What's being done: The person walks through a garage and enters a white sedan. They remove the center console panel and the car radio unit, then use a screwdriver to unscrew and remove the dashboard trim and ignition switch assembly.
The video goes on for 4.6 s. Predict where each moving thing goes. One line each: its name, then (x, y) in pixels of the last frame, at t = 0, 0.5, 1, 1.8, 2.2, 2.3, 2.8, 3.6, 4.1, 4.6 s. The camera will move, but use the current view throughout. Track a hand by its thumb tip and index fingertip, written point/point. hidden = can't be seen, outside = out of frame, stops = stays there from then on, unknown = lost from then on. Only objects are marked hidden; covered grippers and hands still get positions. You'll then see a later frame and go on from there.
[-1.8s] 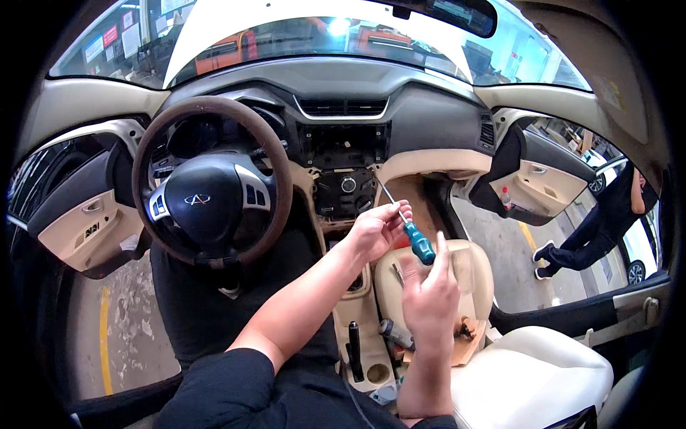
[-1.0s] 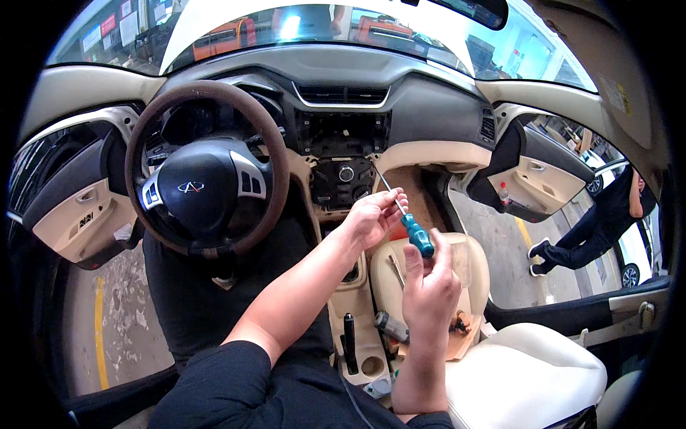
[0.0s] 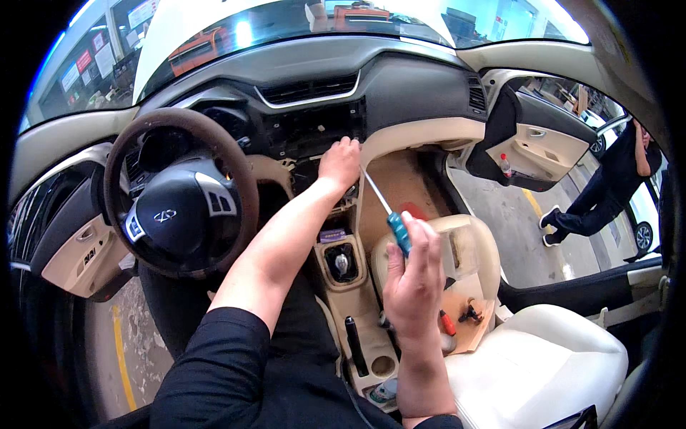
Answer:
teal-handled screwdriver: (392, 216) (423, 217) (443, 215) (438, 219) (437, 220) (440, 221) (445, 220) (381, 243) (322, 275) (322, 274)
left hand: (353, 159)/(353, 153) (348, 154)/(346, 149) (348, 149)/(343, 147) (346, 149)/(342, 148) (348, 151)/(342, 143) (349, 155)/(342, 144) (426, 218)/(422, 211) (312, 196)/(330, 193) (298, 205)/(310, 203) (298, 203)/(309, 202)
right hand: (394, 245)/(402, 220) (417, 249)/(421, 237) (426, 257)/(439, 247) (416, 264)/(433, 249) (414, 263)/(435, 249) (414, 263)/(438, 249) (411, 273)/(442, 257) (392, 271)/(402, 265) (316, 310)/(311, 301) (316, 310)/(312, 302)

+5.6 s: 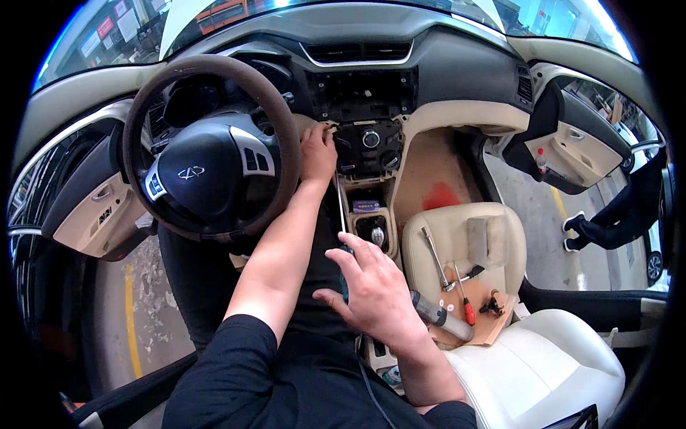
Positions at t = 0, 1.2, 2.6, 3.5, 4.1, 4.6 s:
teal-handled screwdriver: (344, 231) (354, 228) (360, 229) (367, 238) (369, 224) (371, 221)
left hand: (331, 135)/(326, 127) (120, 281)/(114, 276) (353, 222)/(374, 213) (340, 198)/(343, 191) (337, 164)/(327, 154) (336, 162)/(328, 157)
right hand: (326, 291)/(335, 255) (358, 260)/(370, 238) (359, 281)/(362, 252) (356, 277)/(383, 248) (388, 268)/(395, 244) (387, 262)/(410, 240)

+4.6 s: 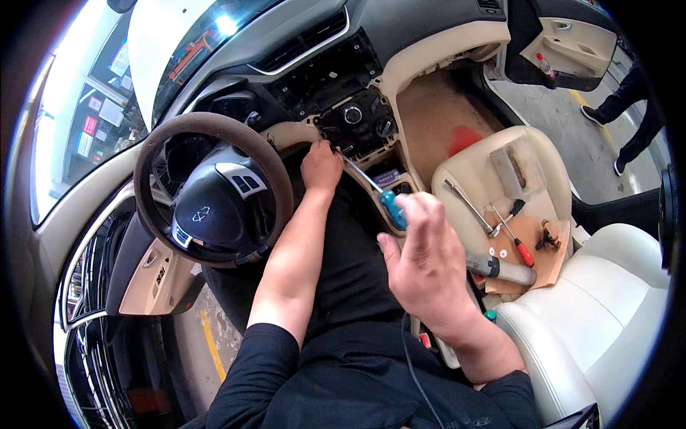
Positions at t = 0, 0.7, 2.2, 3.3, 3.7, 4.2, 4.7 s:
teal-handled screwdriver: (382, 192) (369, 201) (470, 188) (381, 191) (365, 190) (321, 178) (327, 176)
left hand: (337, 149)/(328, 147) (335, 149)/(325, 148) (373, 132)/(369, 130) (329, 131)/(339, 126) (328, 133)/(345, 131) (321, 161)/(336, 167) (326, 159)/(345, 152)
right hand: (392, 230)/(405, 200) (386, 243)/(378, 222) (472, 206)/(486, 189) (386, 234)/(382, 215) (377, 235)/(358, 221) (336, 235)/(316, 213) (328, 235)/(317, 209)

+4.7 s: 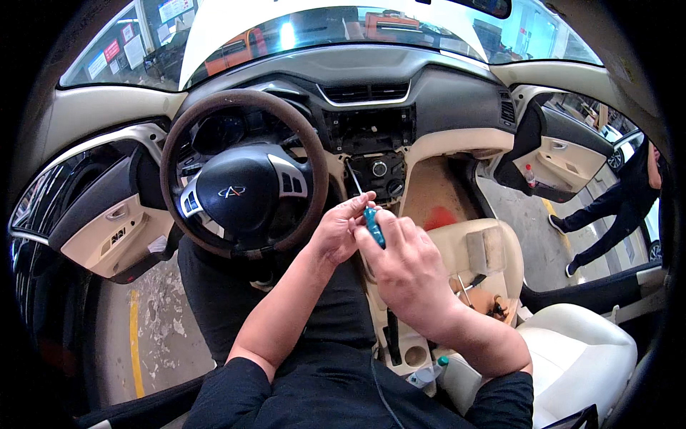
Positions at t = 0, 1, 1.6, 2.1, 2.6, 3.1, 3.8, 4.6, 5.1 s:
teal-handled screwdriver: (367, 207) (370, 210) (373, 214) (372, 216) (364, 218) (369, 201) (512, 194) (431, 214) hidden
left hand: (358, 195)/(373, 195) (359, 193)/(371, 190) (358, 191)/(370, 186) (350, 187)/(350, 182) (347, 165)/(339, 161) (356, 168)/(347, 164) (489, 246)/(493, 246) (357, 197)/(345, 181) (360, 206)/(350, 185)
right hand: (368, 250)/(370, 227) (379, 263)/(372, 233) (380, 263)/(381, 232) (375, 259)/(375, 236) (371, 261)/(370, 243) (399, 239)/(404, 224) (509, 184)/(515, 177) (428, 235)/(429, 223) (402, 193)/(411, 173)

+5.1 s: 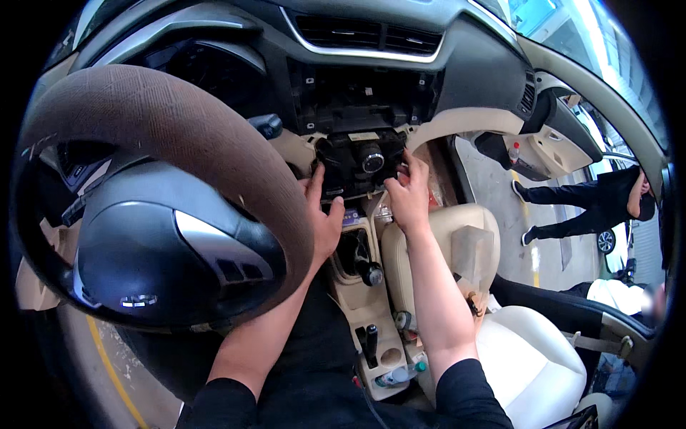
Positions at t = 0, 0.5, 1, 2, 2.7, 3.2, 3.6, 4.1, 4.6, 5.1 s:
black climate control panel with knobs: (363, 166) (367, 178) (365, 174) (369, 191) (370, 186) (367, 191) (366, 190) (364, 194) (362, 197) (365, 201)
white wiring connector: hidden (362, 148) (362, 148) (363, 173) (361, 169) (358, 170) (361, 171) (362, 173) stops
left hand: (333, 200)/(318, 168) (342, 235)/(337, 204) (337, 209)/(313, 173) (332, 205)/(322, 207) (354, 181)/(345, 172) (353, 187)/(347, 177) (356, 193)/(348, 177) (398, 227)/(400, 192) (395, 232)/(399, 200) (391, 238)/(399, 208)
right hand: (390, 181)/(404, 152) (400, 205)/(413, 183) (400, 201)/(410, 176) (366, 159)/(353, 157) (365, 162)/(353, 159) (371, 168)/(360, 161) (367, 168)/(356, 172) (373, 173)/(360, 170) (374, 180)/(363, 173) (377, 182)/(363, 175)

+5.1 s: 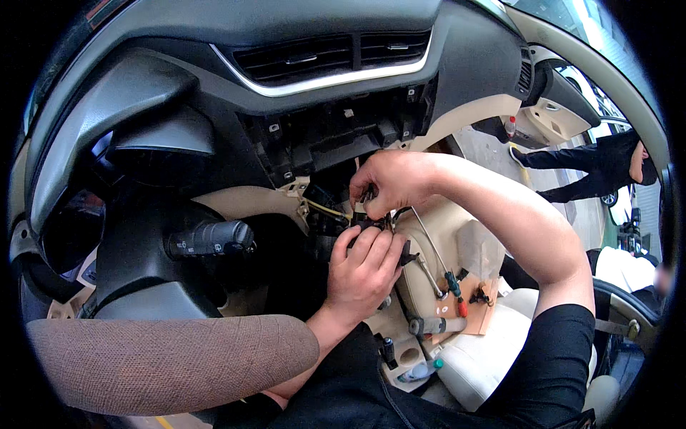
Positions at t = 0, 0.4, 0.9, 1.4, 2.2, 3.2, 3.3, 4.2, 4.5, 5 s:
white wiring connector: (361, 207) (360, 207) (356, 210) (353, 209) (367, 174) stops
left hand: (395, 268)/(401, 240) (395, 267)/(401, 240) (399, 263)/(398, 233) (399, 262)/(399, 234) (385, 263)/(381, 242) (385, 266)/(389, 251) (385, 264)/(387, 245) stops
right hand: (375, 215)/(358, 205) (372, 209)/(358, 199) (353, 201)/(349, 196) (354, 196)/(349, 197) (422, 195)/(418, 177) (384, 230)/(386, 223) (385, 230)/(385, 221) (406, 230)/(399, 215) (396, 238)/(394, 230) (399, 246)/(395, 233)

